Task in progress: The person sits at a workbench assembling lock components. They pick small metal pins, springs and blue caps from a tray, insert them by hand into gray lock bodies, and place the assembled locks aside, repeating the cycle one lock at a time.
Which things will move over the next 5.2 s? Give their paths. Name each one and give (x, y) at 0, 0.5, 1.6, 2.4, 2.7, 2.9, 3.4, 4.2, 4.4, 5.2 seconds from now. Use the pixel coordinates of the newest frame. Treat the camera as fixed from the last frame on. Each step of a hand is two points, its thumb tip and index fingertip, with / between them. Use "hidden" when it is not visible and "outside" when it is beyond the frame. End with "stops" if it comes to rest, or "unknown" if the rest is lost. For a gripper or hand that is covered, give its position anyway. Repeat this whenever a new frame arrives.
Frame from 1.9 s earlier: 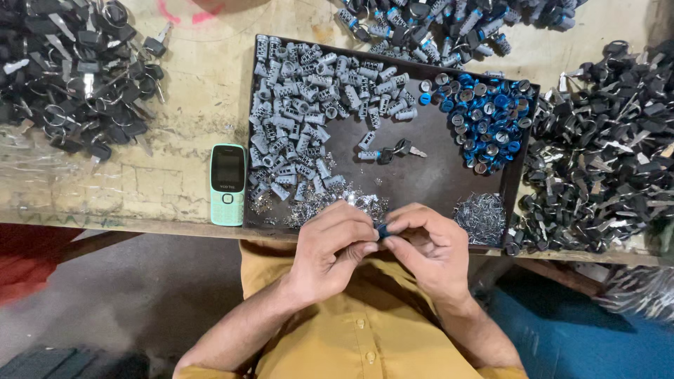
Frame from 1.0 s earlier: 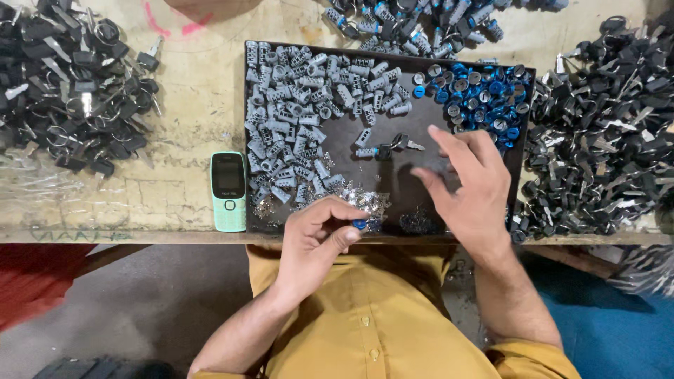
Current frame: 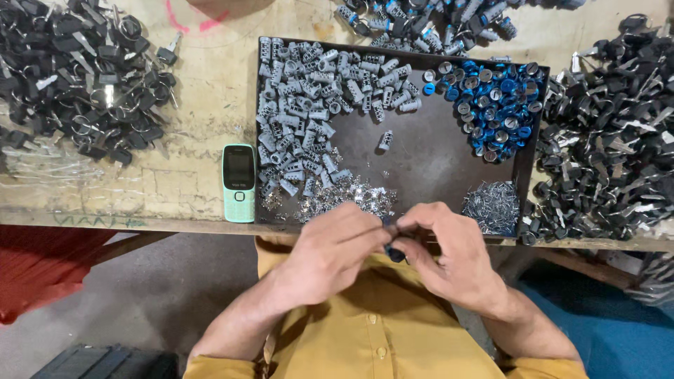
gray lock cylinder with blue cap: (381, 232) (377, 228) (372, 227) (376, 228) (387, 241) (393, 245) (373, 241) (396, 147) hidden hidden
blue-capped lock cylinder with black keys inserted: (398, 244) (398, 227) (395, 226) (433, 222) (429, 217) (419, 230) (400, 240) (443, 167) hidden hidden
left hand: (368, 247)/(383, 236) (383, 236)/(380, 217) (377, 228)/(379, 217) (365, 223)/(378, 222) (375, 237)/(389, 236) (380, 240)/(395, 240) (382, 241)/(378, 232) (334, 225)/(334, 209) (333, 222)/(332, 215) (377, 250)/(373, 251)
right hand: (398, 241)/(404, 221) (395, 225)/(384, 193) (391, 226)/(377, 191) (385, 250)/(388, 212) (379, 253)/(394, 227) (373, 259)/(403, 231) (403, 249)/(393, 222) (433, 189)/(416, 148) (394, 176)/(390, 158) (378, 254)/(387, 248)

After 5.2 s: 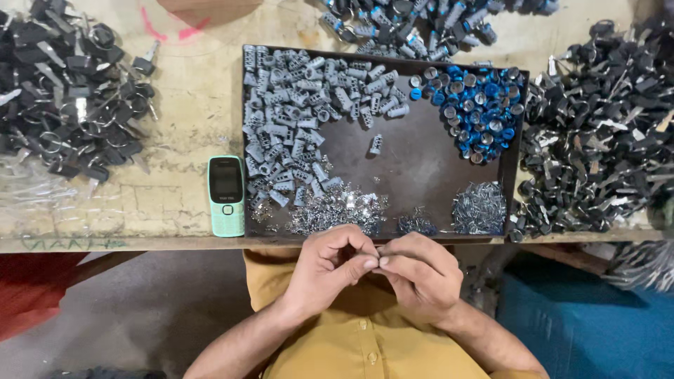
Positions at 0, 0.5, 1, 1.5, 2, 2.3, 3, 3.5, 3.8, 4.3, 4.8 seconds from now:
left hand: (375, 259)/(371, 260) (392, 262)/(390, 260) (373, 251)/(368, 252) (390, 239)/(389, 239) (390, 243)/(391, 244) (391, 242)/(392, 243) (379, 238)/(380, 240) (380, 236)/(378, 239) (382, 236)/(380, 238) (379, 237)/(376, 238) (380, 235)/(384, 239)
right hand: (376, 263)/(386, 257) (390, 268)/(405, 246) (421, 196)/(424, 193) (402, 243)/(407, 236) (402, 239)/(409, 237) (408, 242)/(405, 235) (453, 203)/(460, 194) (443, 192)/(446, 188) (433, 196)/(439, 193) (422, 195)/(425, 189) (393, 241)/(404, 238)

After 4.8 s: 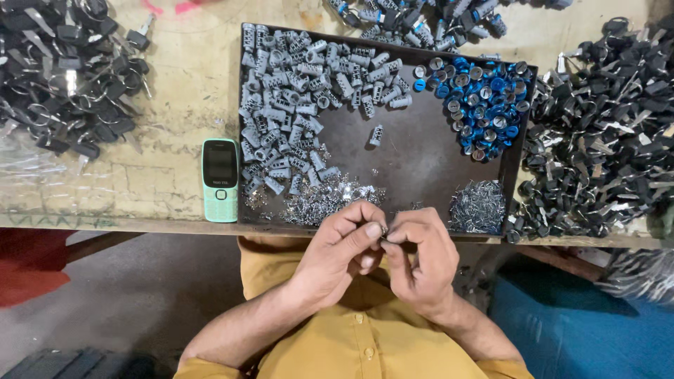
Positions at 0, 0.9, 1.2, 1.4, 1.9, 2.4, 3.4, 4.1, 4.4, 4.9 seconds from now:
gray slotted lock cylinder: (376, 136) (376, 136) (369, 130) (383, 149) (424, 157) (390, 209) (373, 234) (376, 221) hidden hidden
blue lock cap: hidden hidden hidden hidden hidden hidden hidden hidden (462, 140) (427, 162)
left hand: (374, 228)/(378, 232) (371, 226)/(373, 231) (350, 228)/(351, 231) (345, 228)/(343, 233) (345, 222)/(343, 227) (357, 229)/(355, 234) (367, 236)/(348, 237) (370, 237)/(376, 226) (350, 221)/(348, 217) (364, 220)/(356, 215)
right hand: (387, 234)/(399, 232) (386, 224)/(397, 212) (388, 145)/(369, 132) (380, 149)/(374, 142) (442, 174)/(416, 158) (390, 213)/(392, 199) (378, 229)/(376, 223) (366, 237)/(386, 223) (454, 147)/(461, 130) (451, 159)/(448, 150)

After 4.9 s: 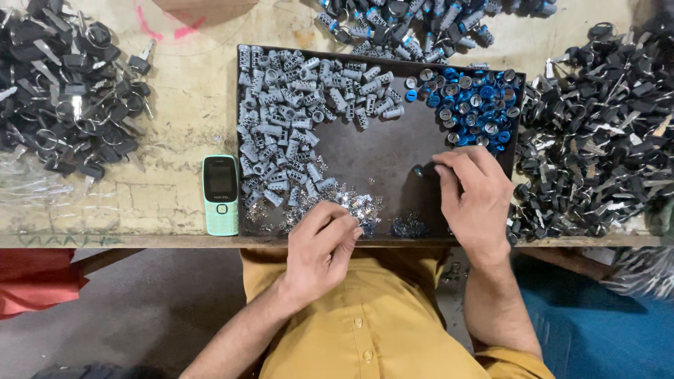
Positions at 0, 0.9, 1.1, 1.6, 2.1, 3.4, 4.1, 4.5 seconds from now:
gray slotted lock cylinder: hidden (373, 235) (370, 241) (369, 241) (368, 250) (373, 233) (360, 236) (368, 240)
blue lock cap: (420, 171) (392, 229) (381, 234) (379, 235) hidden (376, 234) (366, 236) (363, 238)
black-headed keys on a ring: hidden hidden hidden hidden hidden (549, 241) (406, 232) (396, 241)
left hand: (361, 229)/(353, 225) (377, 254)/(370, 245) (374, 254)/(367, 246) (368, 253)/(362, 246) (376, 260)/(378, 225) (382, 238)/(388, 230) (372, 245)/(371, 228) (354, 250)/(368, 230)
right hand: (443, 167)/(440, 158) (395, 239)/(391, 222) (385, 243)/(388, 220) (381, 248)/(381, 227) (365, 275)/(374, 241) (594, 247)/(582, 234) (409, 235)/(411, 227) (385, 243)/(398, 243)

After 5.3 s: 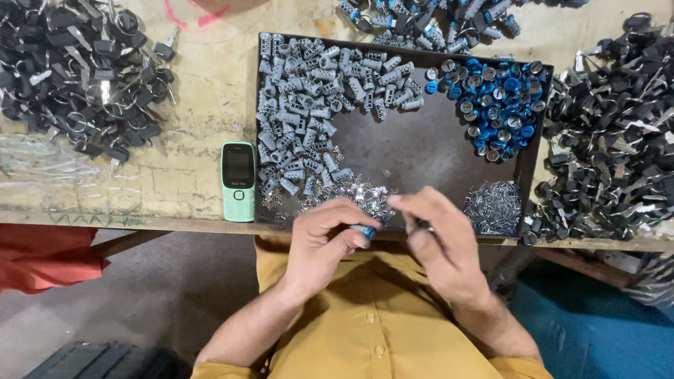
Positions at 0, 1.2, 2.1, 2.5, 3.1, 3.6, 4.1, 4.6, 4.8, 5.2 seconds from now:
gray slotted lock cylinder: (361, 231) (384, 248) (407, 132) stops
blue lock cap: (369, 233) (389, 249) (417, 132) stops
black-headed keys on a ring: (418, 225) (409, 251) (437, 126) stops
left hand: (372, 238)/(375, 224) (381, 255)/(392, 238) (340, 216)/(338, 209) (367, 234)/(361, 222) (406, 268)/(404, 257) (389, 246)/(382, 246) (390, 240)/(385, 241) (383, 243)/(380, 244) (393, 242)/(389, 242) (403, 239)/(403, 240)
right hand: (409, 233)/(395, 206) (398, 250)/(390, 213) (389, 177)/(388, 167) (386, 221)/(391, 215) (412, 262)/(424, 259) (447, 214)/(443, 201) (456, 190)/(459, 179) (443, 181)/(446, 176) (429, 221)/(429, 216) (418, 238)/(420, 235)

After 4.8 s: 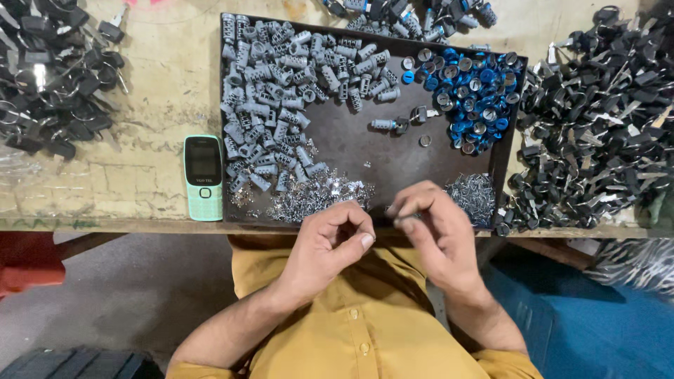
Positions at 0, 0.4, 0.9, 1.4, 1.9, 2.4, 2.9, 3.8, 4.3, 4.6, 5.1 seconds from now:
left hand: (370, 240)/(366, 240) (380, 237)/(380, 237) (381, 245)/(376, 243) (377, 235)/(375, 234) (374, 233)/(371, 235) stops
right hand: (406, 217)/(406, 212) (395, 235)/(397, 232) (391, 243)/(393, 237) (436, 206)/(442, 199) (435, 179)/(443, 181) (420, 182)/(429, 180) (423, 184)/(438, 188) (423, 184)/(436, 187) (429, 182)/(433, 175) (434, 182)/(430, 175) (426, 183)/(426, 174)

